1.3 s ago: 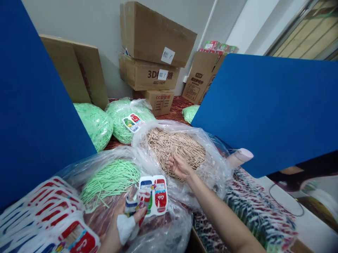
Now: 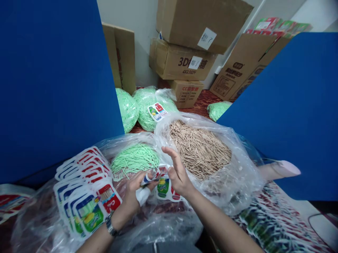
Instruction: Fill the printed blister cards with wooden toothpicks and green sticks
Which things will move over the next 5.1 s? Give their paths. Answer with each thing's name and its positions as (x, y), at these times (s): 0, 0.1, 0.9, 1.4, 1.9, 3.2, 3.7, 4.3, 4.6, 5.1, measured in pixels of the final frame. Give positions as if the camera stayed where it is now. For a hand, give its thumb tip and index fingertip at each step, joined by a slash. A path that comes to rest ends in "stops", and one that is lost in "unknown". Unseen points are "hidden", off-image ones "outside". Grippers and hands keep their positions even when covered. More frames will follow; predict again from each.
printed green and red blister card: (153, 176) (151, 177) (139, 190) (140, 188) (141, 187) (142, 178) (138, 179) (140, 176) (135, 184) (131, 182)
bunch of green sticks: hidden hidden hidden hidden (141, 151) (148, 151) (148, 159) (138, 168) hidden hidden
left hand: (154, 182)/(153, 181) (153, 184)/(152, 184) (139, 198)/(129, 206) (138, 200)/(127, 207) (139, 198)/(129, 206) (140, 188)/(133, 195) (141, 185)/(133, 195) (140, 188)/(137, 188) (137, 196)/(135, 196) (131, 200)/(129, 197)
right hand: (167, 172)/(162, 153) (154, 187)/(153, 168) (141, 164)/(136, 163) (134, 161)/(136, 155) (141, 154)/(139, 153) (147, 147)/(144, 150) (146, 155)/(141, 159) (141, 175)/(136, 157) (144, 148)/(143, 144) (143, 148)/(141, 140)

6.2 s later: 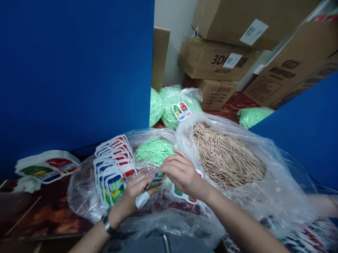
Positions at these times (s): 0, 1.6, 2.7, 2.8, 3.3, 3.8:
printed green and red blister card: (155, 179) hidden (150, 190) (152, 184) (150, 185) (148, 189)
right hand: (166, 173)/(156, 172) (180, 179)/(179, 160) (158, 181)/(158, 178) (161, 176)/(161, 175) (163, 178)/(163, 176) (164, 192)/(160, 185)

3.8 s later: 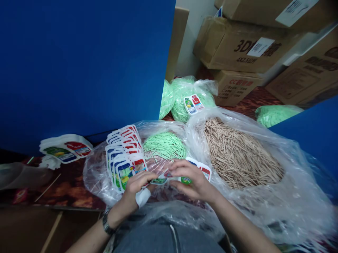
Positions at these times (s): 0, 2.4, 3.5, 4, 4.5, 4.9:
printed green and red blister card: (161, 177) (139, 167) stops
printed green and red blister card: (197, 172) (215, 178) (189, 178) (187, 177) (189, 179) (208, 167)
bunch of wooden toothpicks: hidden hidden hidden hidden (217, 143) (227, 158)
left hand: (154, 184)/(159, 179) (202, 186)/(191, 155) (189, 183)/(184, 167) (190, 185)/(186, 162) (192, 184)/(188, 171) (205, 168)/(202, 160)
right hand: (173, 182)/(170, 175) (213, 175)/(207, 177) (213, 144)/(215, 144) (209, 144)/(212, 141) (219, 148)/(220, 149) (224, 154)/(225, 162)

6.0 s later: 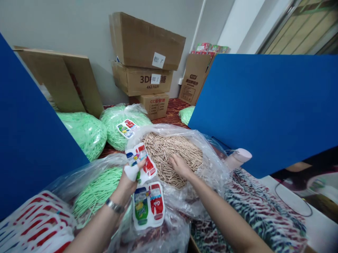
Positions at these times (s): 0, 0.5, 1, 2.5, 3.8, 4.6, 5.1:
printed green and red blister card: (142, 163) (127, 204) (131, 204) (96, 238) (108, 243) (99, 231) (100, 217)
bunch of wooden toothpicks: (171, 160) (169, 164) (154, 163) hidden hidden hidden hidden
bunch of green sticks: hidden hidden hidden hidden (110, 175) (109, 167) (101, 178)
left hand: (147, 160)/(144, 155) (135, 200)/(134, 197) (138, 211)/(135, 206) (106, 246)/outside outside (99, 241)/outside (95, 234)/(94, 241)
right hand: (170, 158)/(172, 161) (167, 159)/(166, 157) (155, 160)/(153, 161) (102, 219)/(96, 223) (111, 180)/(111, 180) (104, 169)/(105, 170) (92, 189)/(88, 191)

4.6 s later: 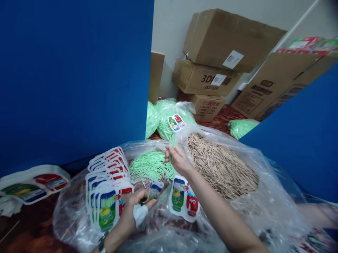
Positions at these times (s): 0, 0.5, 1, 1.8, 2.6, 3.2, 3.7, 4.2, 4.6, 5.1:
printed green and red blister card: (154, 191) (157, 182) (156, 182) (157, 177) (153, 184) (158, 178) (155, 178) (152, 183) (148, 196) (113, 213)
bunch of green sticks: (172, 148) (182, 154) (180, 158) (175, 171) hidden hidden hidden hidden hidden hidden
left hand: (154, 198)/(145, 206) (153, 191)/(152, 196) (151, 194)/(154, 191) (152, 192)/(156, 191) (152, 189)/(154, 189) (148, 183)/(148, 184) (149, 185)/(143, 190) unknown
right hand: (170, 147)/(167, 149) (175, 159)/(170, 159) (174, 162)/(169, 161) (172, 172)/(165, 171) (161, 178)/(151, 169) (167, 169)/(167, 168) (164, 173)/(163, 173) (160, 180)/(159, 181) (156, 186)/(155, 186) (122, 208)/(127, 179)

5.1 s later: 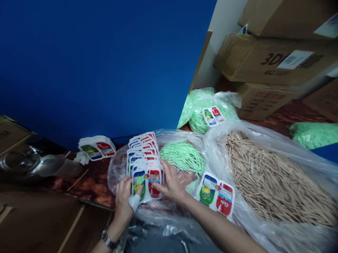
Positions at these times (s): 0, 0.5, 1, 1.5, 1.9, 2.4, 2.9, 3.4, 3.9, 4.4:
stack of printed blister cards: (145, 175) (143, 177) (135, 194) (146, 203) (157, 203) (158, 207) (157, 200) (156, 200) (151, 200) (151, 201)
left hand: (140, 186)/(136, 179) (141, 185)/(132, 170) (141, 198)/(120, 173) (144, 206)/(141, 187) (152, 212)/(148, 183) (152, 214)/(145, 182) (152, 209)/(145, 182) (153, 206)/(150, 184) (152, 205)/(151, 185) (154, 209)/(153, 187)
right hand: (154, 182)/(160, 160) (147, 174)/(152, 159) (147, 199)/(147, 191) (157, 209)/(156, 190) (166, 214)/(165, 184) (168, 214)/(167, 181) (167, 211)/(168, 180) (167, 215)/(163, 183) (165, 205)/(150, 201) (160, 211)/(155, 198)

